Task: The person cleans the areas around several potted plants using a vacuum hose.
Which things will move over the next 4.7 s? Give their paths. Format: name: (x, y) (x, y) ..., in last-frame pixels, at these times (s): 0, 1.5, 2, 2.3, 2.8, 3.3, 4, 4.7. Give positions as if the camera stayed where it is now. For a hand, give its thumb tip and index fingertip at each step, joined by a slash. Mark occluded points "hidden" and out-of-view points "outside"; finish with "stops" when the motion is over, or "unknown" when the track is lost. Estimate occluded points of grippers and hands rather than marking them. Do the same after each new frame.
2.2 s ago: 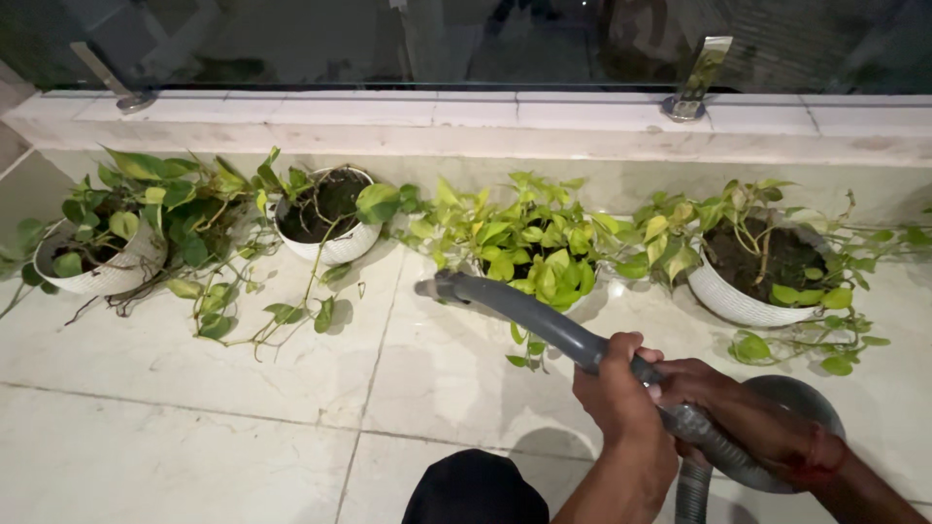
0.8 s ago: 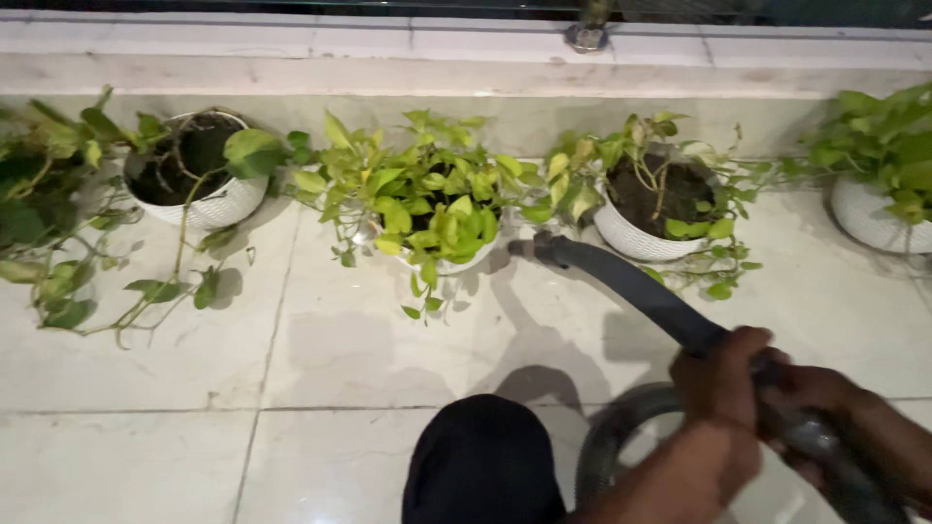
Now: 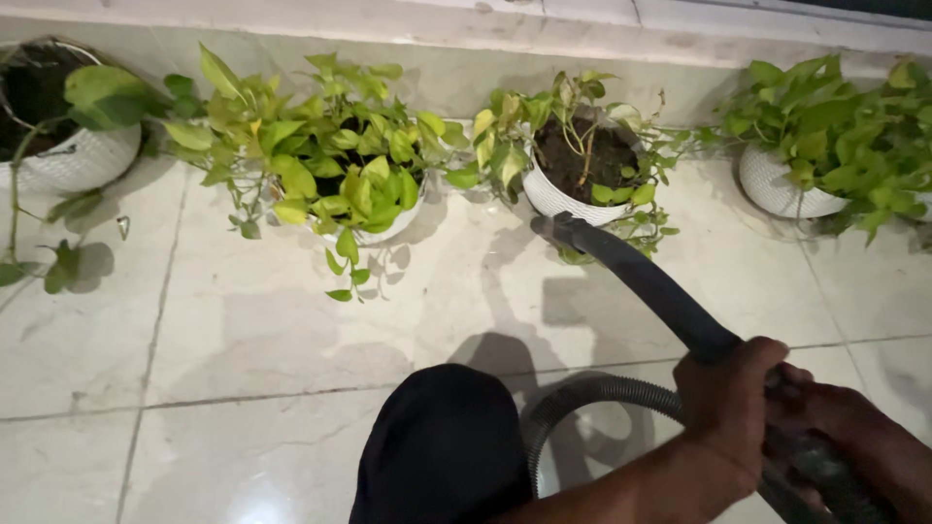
gray vacuum hose with curved nozzle: (706, 338) (773, 350) (871, 425) (860, 431) (765, 401) (704, 372) (632, 417) (454, 398)
left hand: (774, 345)/(780, 367) (833, 361)/(831, 380) (887, 381)/(884, 404) (854, 374)/(858, 402) (754, 343)/(744, 350) (694, 324)/(690, 334) (612, 359)/(609, 363) (431, 341)/(449, 353)
right hand: (776, 407)/(771, 425) (798, 408)/(791, 421) (838, 458)/(836, 456) (834, 472)/(834, 470) (773, 460)/(774, 445) (717, 436)/(713, 423) (655, 498)/(655, 480) (453, 478)/(475, 452)

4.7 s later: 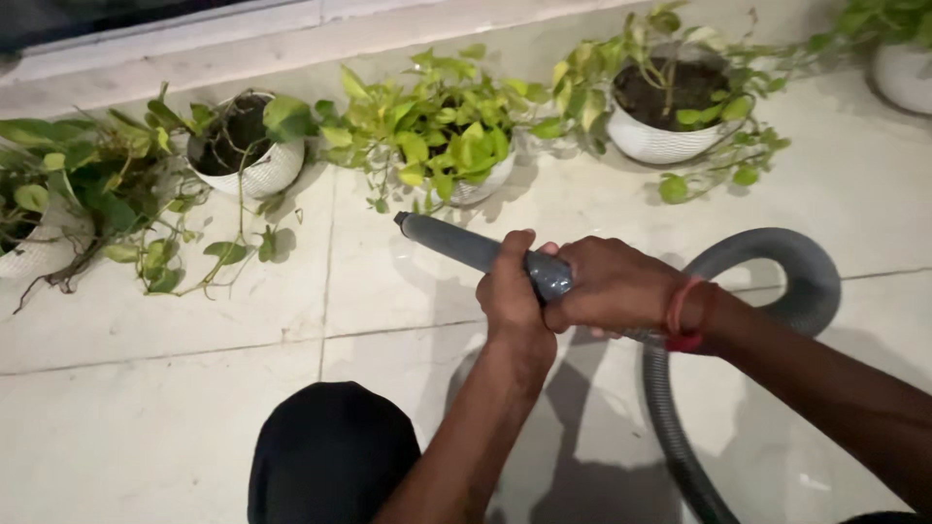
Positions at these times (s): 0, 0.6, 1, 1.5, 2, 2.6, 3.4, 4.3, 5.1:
gray vacuum hose with curved nozzle: (548, 275) (477, 258) (425, 242) (389, 208) (389, 185) (364, 180) (351, 192) (381, 212) (437, 198)
left hand: (525, 236)/(542, 250) (461, 210)/(468, 223) (403, 205)/(415, 207) (350, 179)/(369, 184) (364, 166)/(373, 173) (342, 157)/(359, 162) (330, 159)/(337, 165) (362, 180)/(378, 189) (419, 163)/(432, 173)
right hand: (550, 323)/(568, 313) (448, 290)/(474, 279) (410, 275)/(425, 275) (394, 241)/(402, 240) (387, 213)/(399, 218) (363, 211)/(380, 217) (357, 226)/(385, 223) (375, 247)/(403, 241) (438, 232)/(462, 228)

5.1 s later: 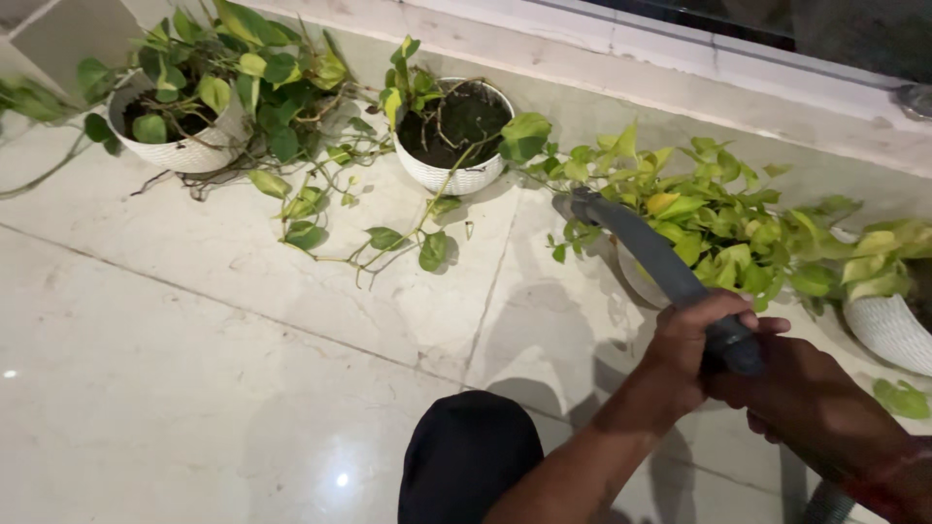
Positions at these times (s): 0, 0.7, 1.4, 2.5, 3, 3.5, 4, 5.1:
gray vacuum hose with curved nozzle: (728, 341) (662, 332) (578, 320) (681, 330) (700, 313) (679, 274) (659, 256) (655, 257)
left hand: (734, 298)/(742, 315) (657, 284)/(667, 304) (569, 271)/(584, 289) (677, 281)/(687, 301) (708, 266)/(707, 285) (686, 235)/(680, 246) (672, 217)/(665, 229) (671, 218)/(672, 231)
right hand: (712, 378)/(730, 380) (650, 379)/(671, 373) (566, 355)/(586, 367) (666, 372)/(687, 380) (682, 339)/(699, 359) (664, 313)/(683, 331) (643, 292)/(660, 310) (633, 286)/(650, 305)

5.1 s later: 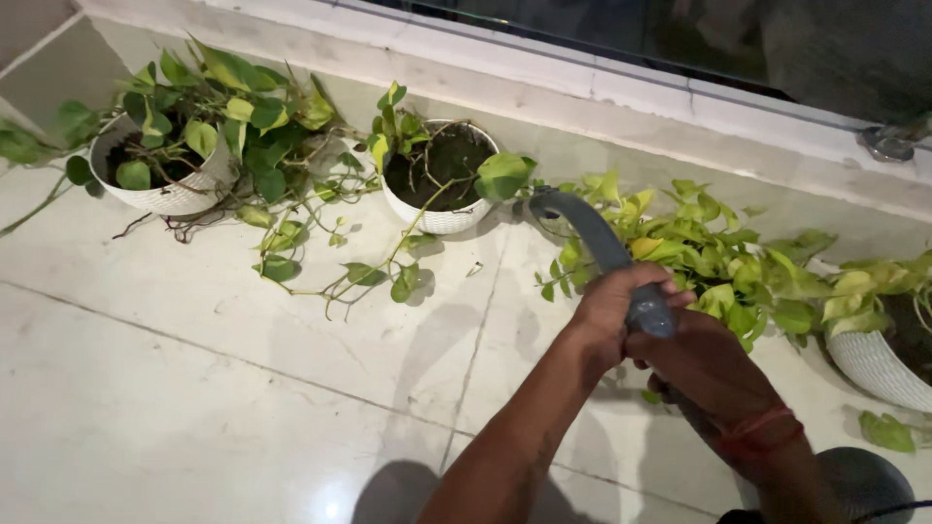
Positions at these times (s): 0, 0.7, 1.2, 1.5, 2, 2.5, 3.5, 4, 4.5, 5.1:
gray vacuum hose with curved nozzle: (648, 309) (661, 394) (652, 482) (664, 511) (559, 456) (454, 336) (406, 268) (426, 295) (419, 294) (335, 256)
left hand: (662, 268)/(664, 281) (670, 344)/(678, 364) (675, 426)/(674, 442) (667, 444)/(670, 459) (521, 379)/(524, 388) (455, 273)/(454, 284) (403, 218)/(417, 225) (401, 244)/(420, 254) (374, 242)/(396, 253) (328, 210)/(338, 224)
right hand: (627, 340)/(644, 359) (641, 445)/(635, 439) outside outside (559, 507)/(595, 518) (423, 369)/(450, 385) (371, 300)/(396, 321) (417, 351)/(446, 343) (421, 345)/(438, 342) (311, 291)/(336, 299)

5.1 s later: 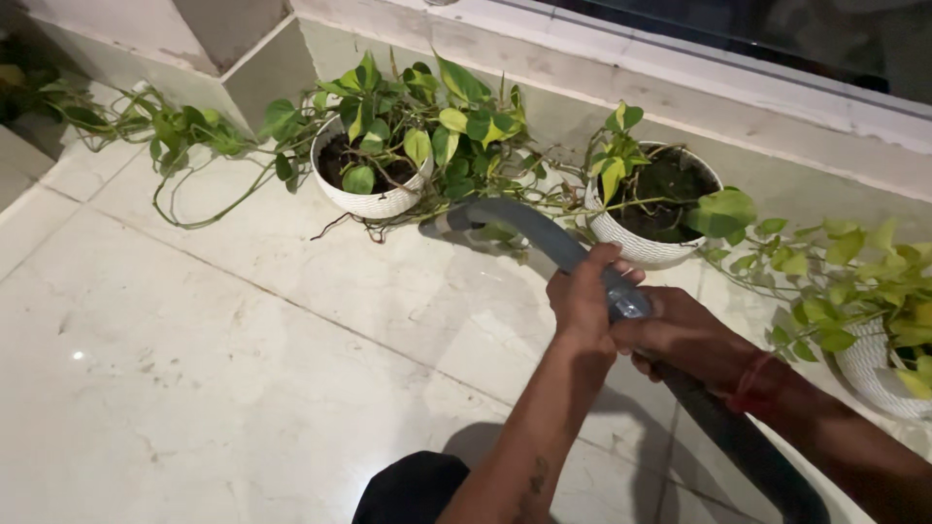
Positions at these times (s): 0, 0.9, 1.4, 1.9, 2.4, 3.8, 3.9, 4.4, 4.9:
gray vacuum hose with curved nozzle: (623, 295) (608, 284) (580, 291) (504, 263) (441, 266) (403, 254) (406, 248) (392, 229) (417, 241)
left hand: (612, 245)/(610, 258) (603, 237)/(602, 247) (566, 236)/(565, 247) (496, 212)/(496, 221) (432, 213)/(434, 227) (399, 210)/(403, 216) (401, 207)/(402, 215) (388, 190)/(392, 195) (391, 190)/(399, 198)
right hand: (611, 333)/(628, 342) (596, 317)/(613, 323) (567, 332)/(589, 334) (492, 304)/(512, 310) (430, 305)/(448, 305) (398, 283)/(413, 271) (399, 274)/(409, 255) (385, 260)/(403, 245) (431, 285)/(448, 271)

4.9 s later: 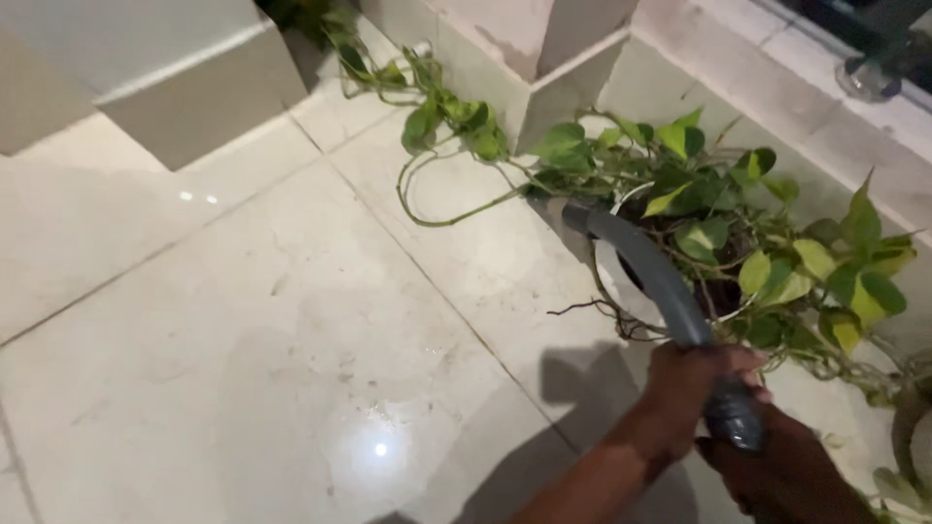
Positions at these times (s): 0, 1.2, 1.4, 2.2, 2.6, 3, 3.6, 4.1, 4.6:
gray vacuum hose with curved nozzle: (728, 408) (794, 451) (762, 473) (613, 442) outside (424, 497) (312, 222) (258, 130) (366, 232)
left hand: (752, 352)/(749, 360) (807, 336)/(789, 347) (780, 368)/(755, 374) (657, 381)/(640, 385) outside (481, 462)/(464, 458) (388, 255)/(369, 246) (340, 165)/(329, 160) (469, 224)/(464, 196)
right hand: (706, 454)/(728, 441) (722, 490)/(765, 490) (687, 511)/(727, 496) (580, 469)/(620, 433) outside outside (258, 155)/(293, 219) (214, 66)/(254, 118) (307, 211)/(329, 271)

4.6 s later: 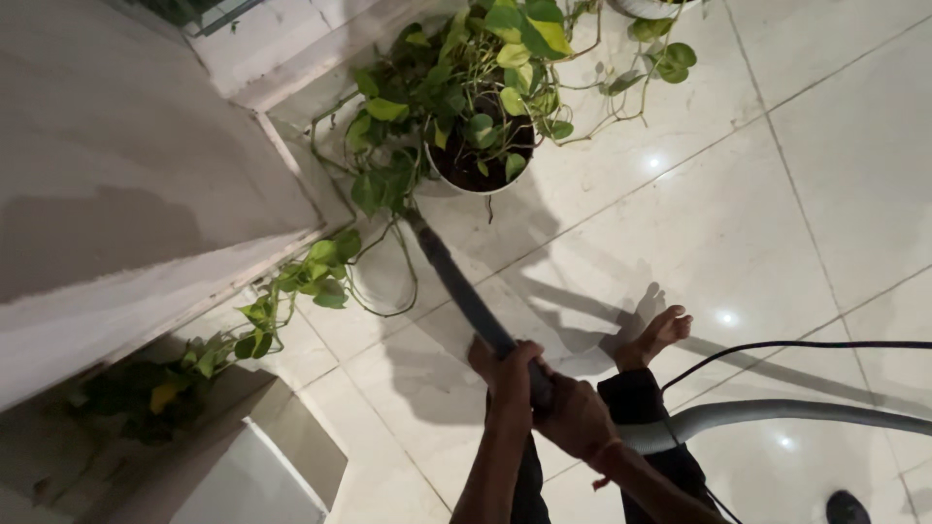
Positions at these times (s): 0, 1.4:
gray vacuum hose with curved nozzle: (536, 386) (487, 446)
left hand: (536, 344)/(515, 340) (477, 402)/(479, 418)
right hand: (525, 408)/(539, 395) (480, 475)/(489, 457)

